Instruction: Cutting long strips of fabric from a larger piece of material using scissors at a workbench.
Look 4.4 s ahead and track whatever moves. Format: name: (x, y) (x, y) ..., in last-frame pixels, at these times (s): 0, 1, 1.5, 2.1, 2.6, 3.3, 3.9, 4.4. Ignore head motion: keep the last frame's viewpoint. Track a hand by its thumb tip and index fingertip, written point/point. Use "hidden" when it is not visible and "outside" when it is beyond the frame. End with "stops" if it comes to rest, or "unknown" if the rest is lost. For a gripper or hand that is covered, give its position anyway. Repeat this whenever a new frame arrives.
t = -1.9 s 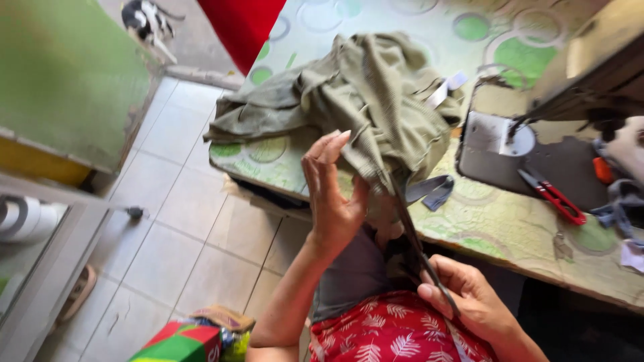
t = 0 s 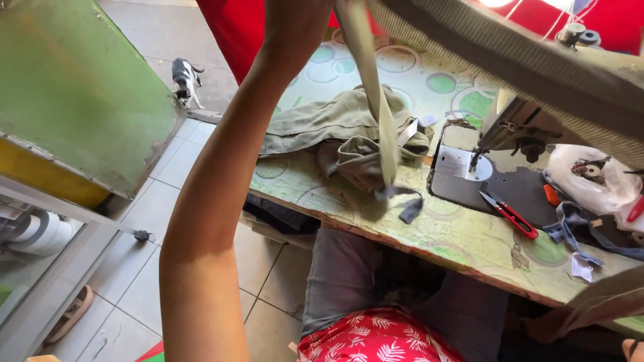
olive green ribbed fabric: (362, 136) (351, 132) (353, 139) (360, 150) (374, 159) (373, 162) (375, 160) (369, 159)
large dark tailor's scissors: hidden (497, 339) (506, 341) (485, 352) (477, 360) (467, 343) stops
left hand: outside (310, 84)/(322, 81) (392, 211)/(399, 219) (424, 257)/(421, 248) (439, 280)/(429, 255) (436, 282)/(423, 246) (436, 281)/(427, 247) (433, 278)/(427, 252)

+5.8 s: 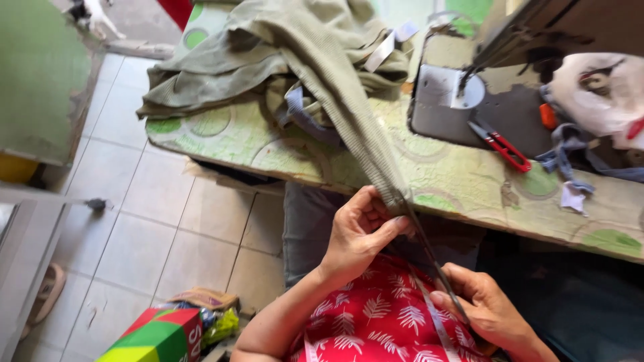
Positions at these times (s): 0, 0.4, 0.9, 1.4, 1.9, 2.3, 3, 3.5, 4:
olive green ribbed fabric: (307, 65) (321, 64) (314, 73) (308, 75) (306, 75) (308, 65) (321, 63) (313, 62) (300, 63)
large dark tailor's scissors: (431, 253) (426, 258) (430, 254) (423, 252) (420, 246) (418, 253) (416, 257) (413, 249) (410, 238)
left hand: (408, 221)/(399, 206) (398, 206)/(391, 202) (398, 213)/(394, 199) (395, 215)/(389, 196) (395, 210)/(385, 189) (396, 210)/(386, 190) (389, 201)/(383, 195) (387, 200)/(378, 190) (381, 202)/(375, 183)
right hand: (432, 294)/(436, 299) (428, 296)/(441, 305) (436, 294)/(448, 300) (419, 292)/(438, 299) (418, 288)/(431, 292) (411, 289)/(423, 292) (410, 288)/(421, 297) (414, 285)/(426, 291) (410, 279)/(424, 284)

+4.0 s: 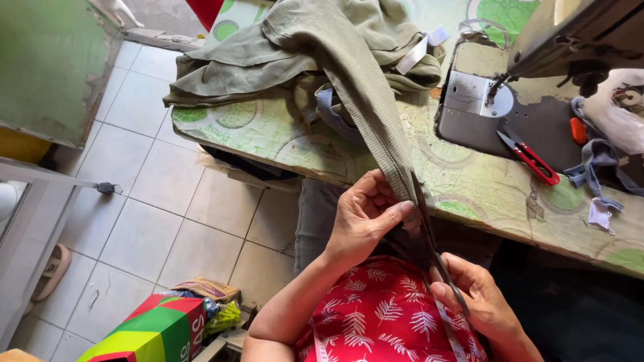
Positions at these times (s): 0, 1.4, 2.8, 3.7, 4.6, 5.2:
olive green ribbed fabric: (340, 60) (332, 70) (341, 55) (322, 61) stops
large dark tailor's scissors: (433, 243) (422, 239) (415, 245) (410, 234) (407, 229) (405, 221)
left hand: (411, 205)/(405, 186) (396, 195)/(393, 177) (392, 187)/(384, 182) (383, 193)/(376, 178) (387, 205)/(375, 173) (382, 190)/(371, 167)
right hand: (431, 285)/(444, 291) (419, 278)/(437, 287) (415, 279)/(435, 284) (412, 274)/(429, 280) (404, 270)/(424, 276) (406, 261)/(421, 270)

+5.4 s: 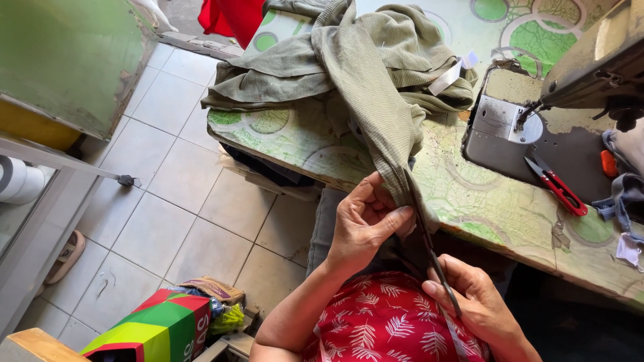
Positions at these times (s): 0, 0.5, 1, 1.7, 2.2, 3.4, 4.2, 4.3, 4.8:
olive green ribbed fabric: (359, 80) (367, 74) (380, 70) (403, 74) (387, 86) (402, 118) stops
large dark tailor's scissors: (428, 241) (468, 249) (625, 264) outside hidden (502, 339) (494, 334) (496, 334) (488, 326)
left hand: (410, 211)/(401, 185) (405, 139)/(416, 114) (413, 104)/(429, 91) outside (328, 40)/(335, 29) (483, 277)/(475, 258) (481, 277)/(476, 258) (481, 276)/(474, 259) (478, 281)/(473, 258)
right hand: (422, 284)/(443, 295) (465, 305)/(471, 305) (578, 321)/(580, 334) (627, 359)/outside unknown

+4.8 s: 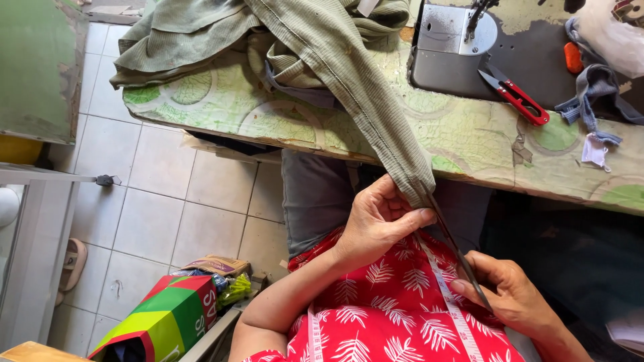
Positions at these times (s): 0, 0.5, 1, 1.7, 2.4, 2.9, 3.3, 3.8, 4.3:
olive green ribbed fabric: (317, 48) (312, 44) (307, 37) (308, 28) (304, 28) (297, 29) stops
large dark tailor's scissors: (458, 253) (452, 246) (447, 238) (438, 228) (423, 221) (420, 219) (412, 213) (408, 208) (406, 203)
left hand: (430, 214)/(424, 191) (424, 210)/(418, 189) (413, 198)/(407, 178) (403, 190)/(393, 176) (392, 186)/(384, 167) (381, 176)/(373, 161) (381, 181)/(376, 163) (370, 166)/(362, 145) (377, 175)/(369, 143)
right hand: (454, 286)/(461, 289) (450, 280)/(456, 282) (446, 274)/(450, 277) (438, 266)/(452, 270) (425, 258)/(435, 263) (418, 257)/(432, 263) (410, 251)/(428, 257) (405, 247)/(421, 255) (401, 244)/(418, 250)

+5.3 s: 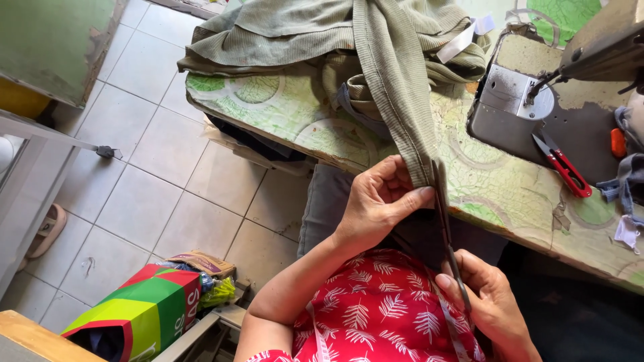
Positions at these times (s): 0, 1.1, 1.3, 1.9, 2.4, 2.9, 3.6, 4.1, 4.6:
olive green ribbed fabric: (382, 55) (379, 49) (379, 47) (376, 45) (376, 44) (379, 39) (418, 41) (418, 48) (452, 39)
large dark tailor's scissors: (447, 239) (448, 232) (446, 233) (447, 227) (444, 229) (447, 225) (577, 259) outside (576, 234)
left hand: (432, 194)/(428, 176) (433, 202)/(430, 163) (431, 198)/(427, 161) (431, 194)/(428, 157) (425, 180)/(423, 155) (429, 189)/(426, 149) (474, 116)/(507, 103) (513, 101)/(523, 97) outside
right hand: (437, 277)/(451, 288) (438, 271)/(454, 280) (435, 270)/(446, 278) (436, 265)/(453, 276) (435, 266)/(447, 276) (436, 266)/(451, 275) (547, 323)/(554, 330) (569, 304)/(560, 281) (531, 300)/(532, 299)

